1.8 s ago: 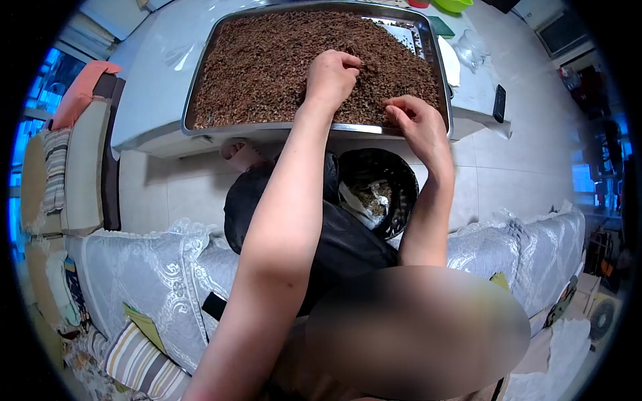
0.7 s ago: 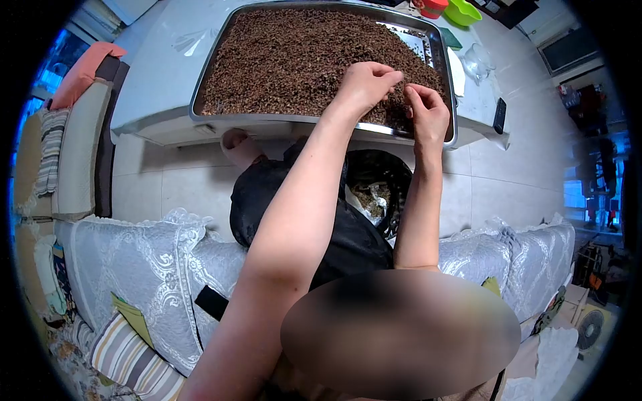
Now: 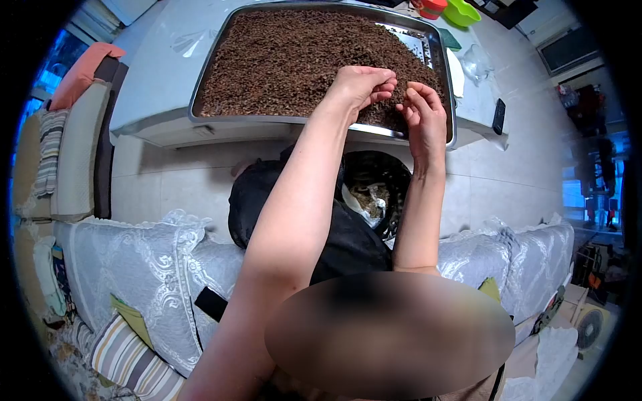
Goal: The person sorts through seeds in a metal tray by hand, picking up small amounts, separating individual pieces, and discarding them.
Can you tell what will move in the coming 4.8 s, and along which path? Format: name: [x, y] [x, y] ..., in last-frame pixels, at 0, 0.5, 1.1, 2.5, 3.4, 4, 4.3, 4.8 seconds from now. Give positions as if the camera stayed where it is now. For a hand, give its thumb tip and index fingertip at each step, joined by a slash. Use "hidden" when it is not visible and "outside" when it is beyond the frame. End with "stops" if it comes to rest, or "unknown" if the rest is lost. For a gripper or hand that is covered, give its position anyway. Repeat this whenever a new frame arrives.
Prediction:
small brown seed cluster: [407, 84] [396, 84] [399, 87] [429, 91] [421, 97] hidden hidden hidden
left hand: [388, 71]/[392, 75] [394, 79]/[391, 78] [397, 82]/[394, 85] [399, 72]/[400, 71] [413, 95]/[411, 88] [340, 41]/[336, 33] [335, 46]/[334, 41] [384, 75]/[386, 70]
right hand: [413, 89]/[411, 83] [397, 91]/[397, 81] [400, 91]/[401, 89] [438, 100]/[434, 89] [442, 100]/[436, 92] [412, 149]/[413, 148] [391, 101]/[391, 91] [409, 86]/[404, 86]

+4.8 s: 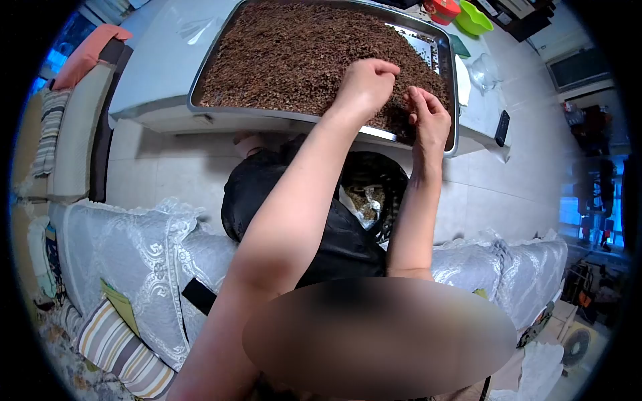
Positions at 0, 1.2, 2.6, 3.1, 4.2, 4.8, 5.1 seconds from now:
left hand: [389, 77]/[392, 72] [410, 95]/[406, 93] [306, 42]/[302, 33] [385, 64]/[389, 66] [356, 47]/[354, 57] [342, 47]/[341, 39] [347, 47]/[347, 40]
right hand: [414, 90]/[409, 90] [418, 96]/[412, 99] [361, 72]/[365, 70] [389, 70]/[389, 69] [420, 91]/[420, 94] [406, 75]/[410, 71] [400, 67]/[401, 69]

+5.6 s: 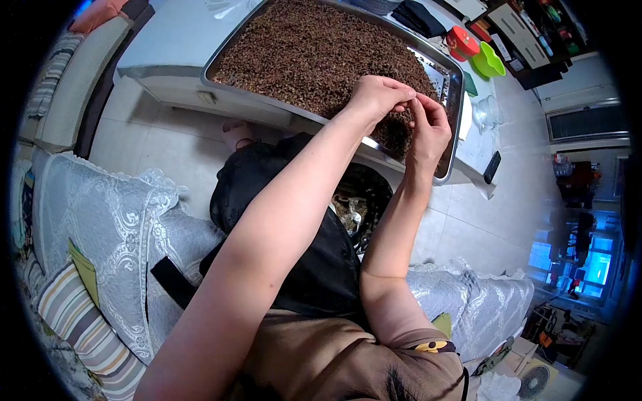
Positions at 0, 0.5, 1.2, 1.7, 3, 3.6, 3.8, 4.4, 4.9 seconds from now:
small brown seed cluster: hidden hidden [410, 88] [404, 96] [409, 99] [409, 99] [413, 99] [419, 94] [427, 94]
left hand: [413, 91]/[413, 95] [383, 83]/[378, 83] [370, 65]/[362, 57] [405, 91]/[403, 94] [410, 94]/[407, 97] [411, 92]/[408, 100] [402, 82]/[404, 87] [419, 95]/[418, 102] [426, 94]/[425, 105]
right hand: [416, 99]/[416, 97] [397, 110]/[402, 108] [414, 86]/[415, 86] [407, 98]/[406, 100] [406, 104]/[412, 106] [408, 104]/[413, 106] [420, 101]/[419, 100] [428, 97]/[420, 94] [431, 99]/[427, 98]

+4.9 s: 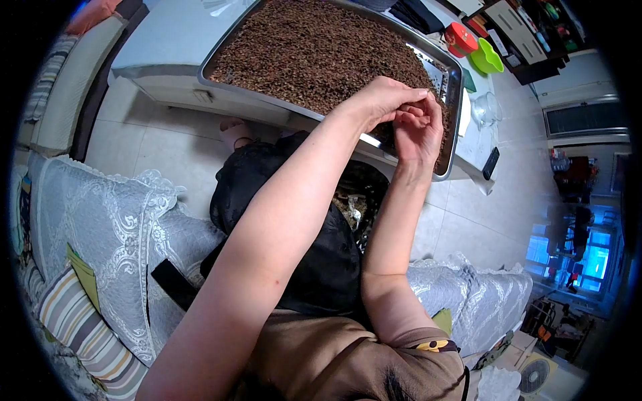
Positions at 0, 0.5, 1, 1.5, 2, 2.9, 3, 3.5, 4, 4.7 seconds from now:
left hand: [427, 92]/[427, 103] [427, 98]/[427, 107] [422, 86]/[416, 92] [373, 56]/[391, 62] [395, 76]/[397, 56] [372, 58]/[370, 41] [372, 58]/[370, 43] [420, 109]/[415, 112] stops
right hand: [433, 97]/[428, 96] [437, 100]/[430, 95] [418, 95]/[419, 97] [436, 103]/[429, 96] [449, 112]/[444, 100] [406, 123]/[412, 121] [405, 120]/[410, 119] [426, 112]/[423, 111] [431, 111]/[427, 105] [428, 115]/[426, 113]

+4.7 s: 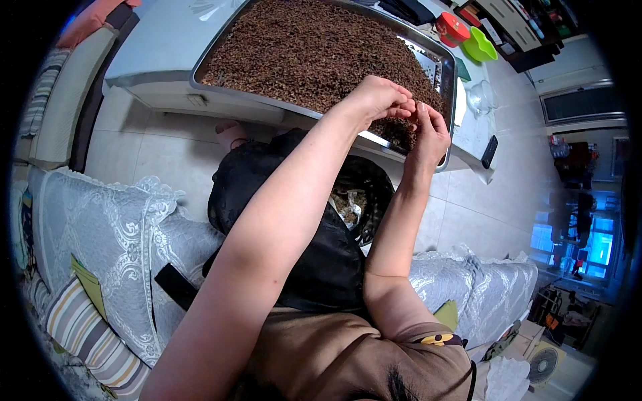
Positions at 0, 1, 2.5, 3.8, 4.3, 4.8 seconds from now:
small brown seed cluster: hidden hidden hidden hidden [426, 104] [414, 91]
left hand: [410, 96]/[410, 99] [379, 66]/[406, 74] [414, 85]/[413, 89] [355, 46]/[351, 41] [411, 98]/[407, 90] [404, 84]/[406, 83]
right hand: [422, 105]/[419, 103] [407, 164]/[410, 160] [423, 88]/[418, 86] [413, 108]/[417, 107] [433, 105]/[433, 104] [419, 98]/[423, 94]

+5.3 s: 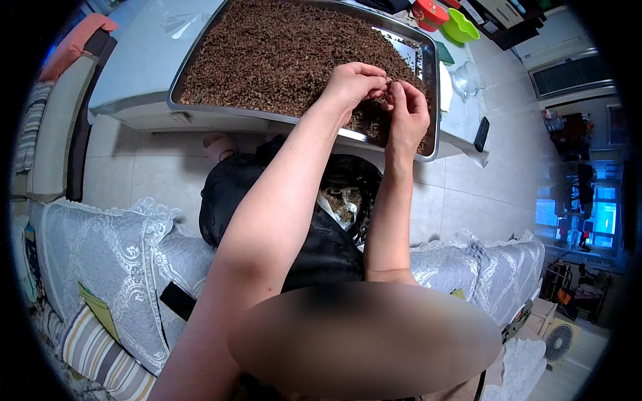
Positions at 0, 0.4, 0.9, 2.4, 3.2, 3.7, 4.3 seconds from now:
small brown seed cluster: [390, 82] [388, 85] [396, 81] [415, 85] [414, 82] [398, 176] hidden
left hand: [384, 79]/[383, 74] [388, 81]/[386, 70] [395, 75]/[390, 78] [384, 74]/[386, 80] [389, 72]/[385, 74] [331, 58]/[332, 49] [353, 89]/[350, 75]
right hand: [398, 86]/[399, 81] [393, 87]/[395, 83] [396, 88]/[398, 87] [423, 90]/[418, 85] [438, 90]/[433, 86] [403, 175]/[402, 179] [394, 179]/[397, 186]

